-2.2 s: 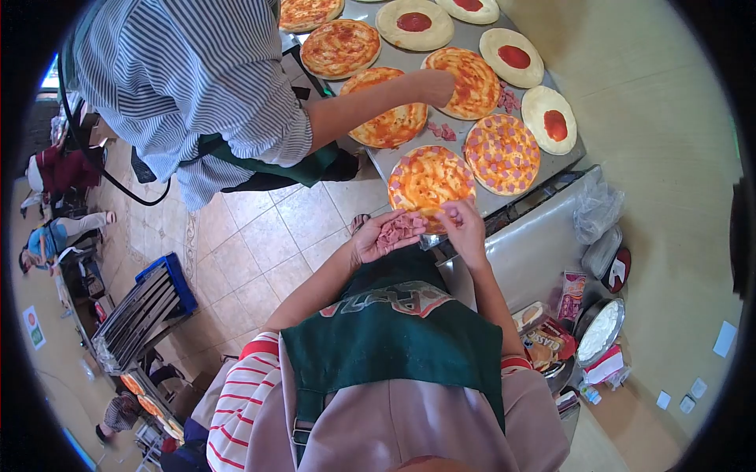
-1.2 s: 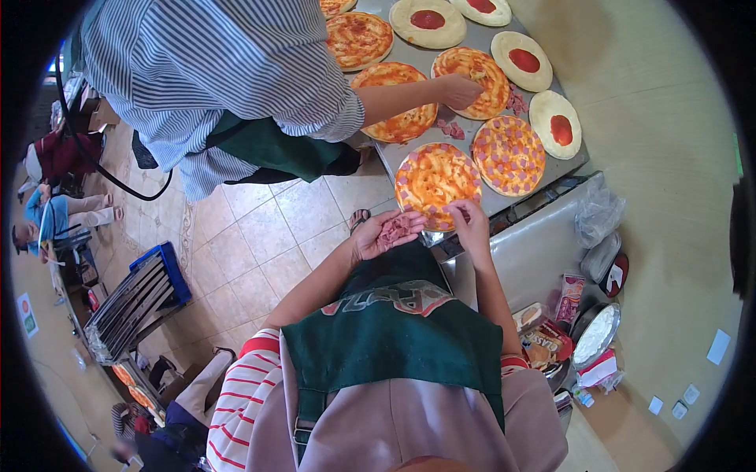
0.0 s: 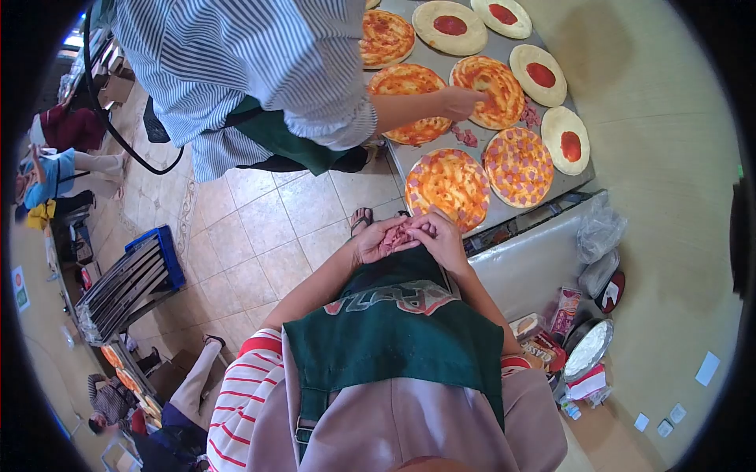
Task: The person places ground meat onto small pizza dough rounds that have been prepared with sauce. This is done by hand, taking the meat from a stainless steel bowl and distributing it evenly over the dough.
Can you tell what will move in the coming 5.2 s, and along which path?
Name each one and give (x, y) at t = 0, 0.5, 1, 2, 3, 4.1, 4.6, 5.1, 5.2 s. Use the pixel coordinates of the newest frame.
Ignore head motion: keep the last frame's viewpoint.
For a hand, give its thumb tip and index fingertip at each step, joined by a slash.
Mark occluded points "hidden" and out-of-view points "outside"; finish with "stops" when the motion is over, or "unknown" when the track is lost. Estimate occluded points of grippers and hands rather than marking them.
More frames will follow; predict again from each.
handful of chopped pink meat: (396, 237) (402, 237) (400, 210) (306, 261) (350, 252) (420, 205) (397, 194) (412, 205) (414, 207)
left hand: (401, 215)/(418, 222) (410, 216)/(421, 223) (410, 191)/(421, 194) (310, 243)/(327, 239) (360, 234)/(371, 239) (430, 189)/(442, 195) (407, 175)/(423, 182) (423, 185)/(438, 195) (427, 189)/(440, 200)
right hand: (413, 231)/(417, 223) (420, 226)/(422, 220) (425, 200)/(429, 195) (379, 250)/(380, 245) (366, 249)/(371, 240) (485, 198)/(486, 196) (481, 201)/(484, 201) (467, 203)/(472, 200) (453, 203)/(458, 198)

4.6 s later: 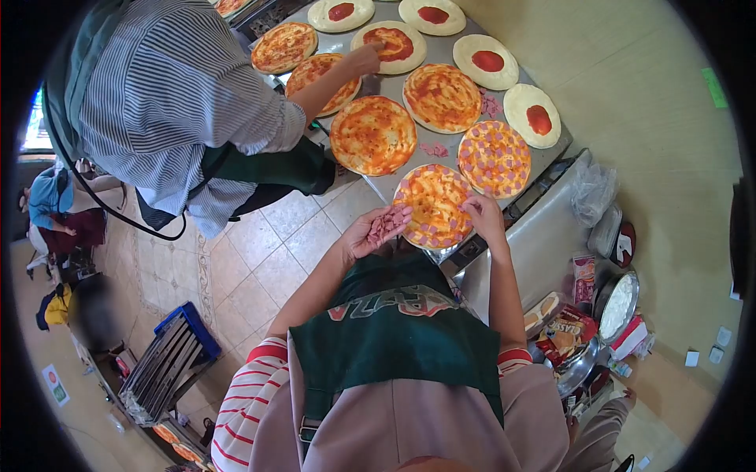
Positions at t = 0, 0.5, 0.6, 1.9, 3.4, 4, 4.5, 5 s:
handful of chopped pink meat: (384, 225) (400, 232) (402, 233) (404, 228) (371, 220) (347, 233) (330, 233) (314, 237)
left hand: (387, 206)/(405, 207) (404, 211)/(422, 215) (408, 213)/(425, 219) (412, 207)/(427, 211) (369, 203)/(389, 200) (349, 214)/(367, 217) (328, 215)/(348, 215) (310, 219)/(327, 217)
right hand: (466, 205)/(469, 204) (450, 214)/(454, 209) (435, 219)/(439, 213) (426, 222)/(426, 215) (408, 213)/(414, 208) (355, 237)/(349, 226) (339, 234)/(341, 224) (322, 231)/(322, 223)

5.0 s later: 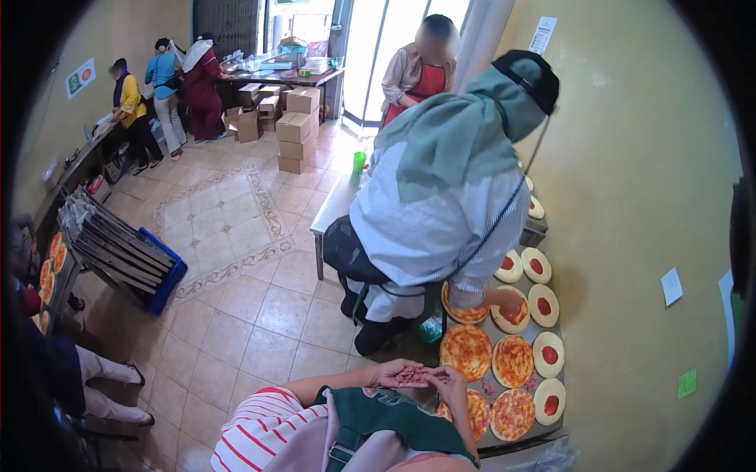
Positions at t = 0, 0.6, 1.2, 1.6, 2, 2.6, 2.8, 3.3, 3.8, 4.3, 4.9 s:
handful of chopped pink meat: (411, 375) (427, 387) (435, 393) (440, 398) (444, 402) (442, 412) (442, 414) (434, 408) stops
left hand: (421, 365)/(431, 373) (437, 378)/(447, 386) (444, 380)/(455, 388) (448, 386)/(457, 396) (455, 393)/(460, 399) (456, 405)/(456, 409) (457, 406)/(457, 410) (445, 400)/(450, 404) (445, 398)/(450, 402) (448, 401)/(454, 406) (447, 395)/(457, 403)
right hand: (428, 378)/(431, 374) (486, 404)/(487, 404) (464, 405)/(467, 406) (462, 399)/(464, 396) (469, 400)/(470, 398) (469, 412)/(471, 409) (473, 413)/(474, 411) (475, 403)/(477, 404) (464, 404)/(467, 404) (482, 406)/(483, 407) (477, 397)/(482, 396)

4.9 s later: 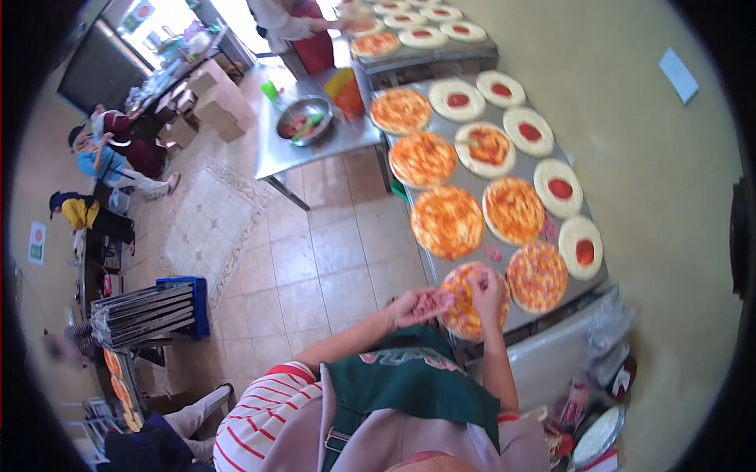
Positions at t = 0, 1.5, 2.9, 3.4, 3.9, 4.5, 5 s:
handful of chopped pink meat: (425, 304) (422, 272) (429, 285) (428, 287) (435, 288) (434, 290) (434, 295)
left hand: (432, 287)/(450, 293) (426, 253)/(447, 258) (435, 266)/(454, 273) (436, 269)/(457, 276) (437, 301)/(454, 306) (439, 273)/(456, 280) (442, 277)/(449, 286)
right hand: (472, 277)/(478, 274) (526, 306)/(555, 296) (632, 397)/(655, 421) (620, 411)/(641, 442) (631, 373)/(659, 421) (443, 287)/(449, 270) (443, 300)/(445, 289)

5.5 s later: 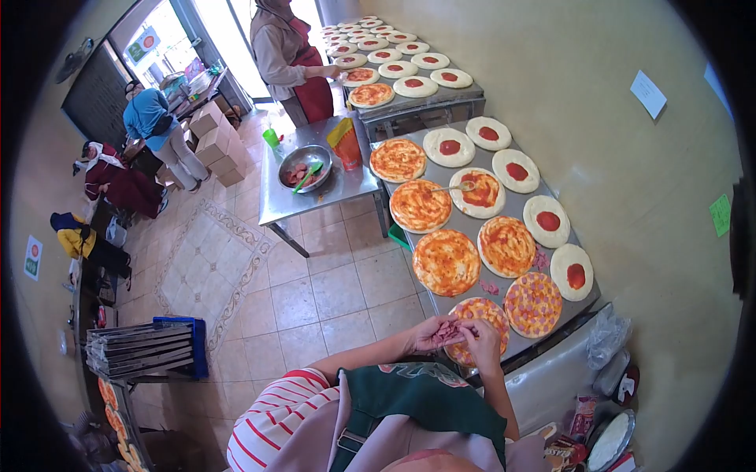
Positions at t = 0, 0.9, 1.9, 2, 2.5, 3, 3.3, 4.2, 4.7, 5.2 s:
handful of chopped pink meat: (444, 334) (453, 345) (459, 350) (459, 350) (458, 350) (457, 335) (449, 334) (438, 335) (433, 333) (440, 337)
left hand: (455, 315)/(464, 323) (460, 331)/(469, 339) (471, 336)/(478, 344) (471, 336)/(478, 344) (469, 335)/(476, 344) (466, 320)/(477, 328) (457, 318)/(469, 324) (447, 320)/(460, 328) (440, 316)/(455, 324) (446, 321)/(460, 329)
right hand: (463, 328)/(466, 326) (473, 343)/(477, 338) (480, 348)/(485, 341) (480, 348)/(484, 342) (480, 348)/(482, 343) (499, 327)/(500, 326) (496, 316)/(500, 316) (501, 340)/(503, 341) (485, 339)/(489, 339) (474, 334)/(477, 333)

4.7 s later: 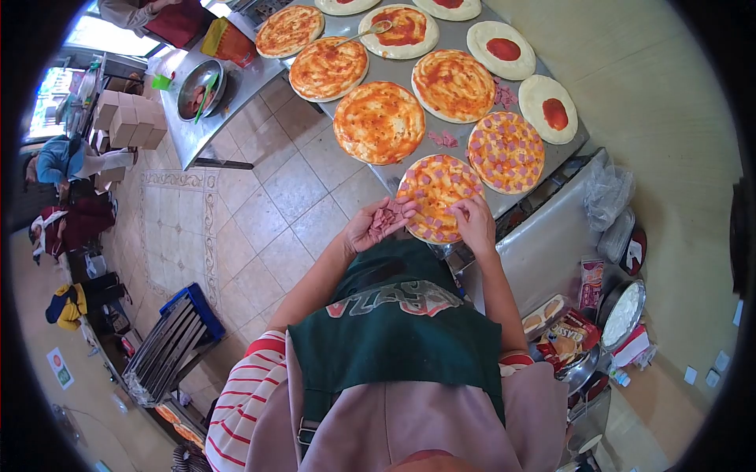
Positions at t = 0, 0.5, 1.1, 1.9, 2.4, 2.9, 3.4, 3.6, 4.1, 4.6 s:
handful of chopped pink meat: (383, 219) (392, 223) (398, 226) (401, 236) (378, 228) (393, 231) (390, 226) (386, 223) (390, 228) (399, 227)
left hand: (385, 197)/(408, 201) (394, 201)/(416, 207) (403, 204)/(423, 210) (407, 213)/(426, 221) (381, 205)/(405, 209) (393, 208)/(417, 215) (395, 202)/(420, 209) (390, 198)/(415, 204) (393, 200)/(413, 210) (402, 203)/(422, 212)
right hand: (452, 210)/(459, 209) (433, 212)/(437, 209) (469, 201)/(472, 200) (434, 220)/(436, 215) (434, 207)/(441, 205) (406, 227)/(407, 217) (441, 204)/(442, 203) (441, 193)/(443, 191) (396, 221)/(400, 213) (424, 211)/(427, 210)

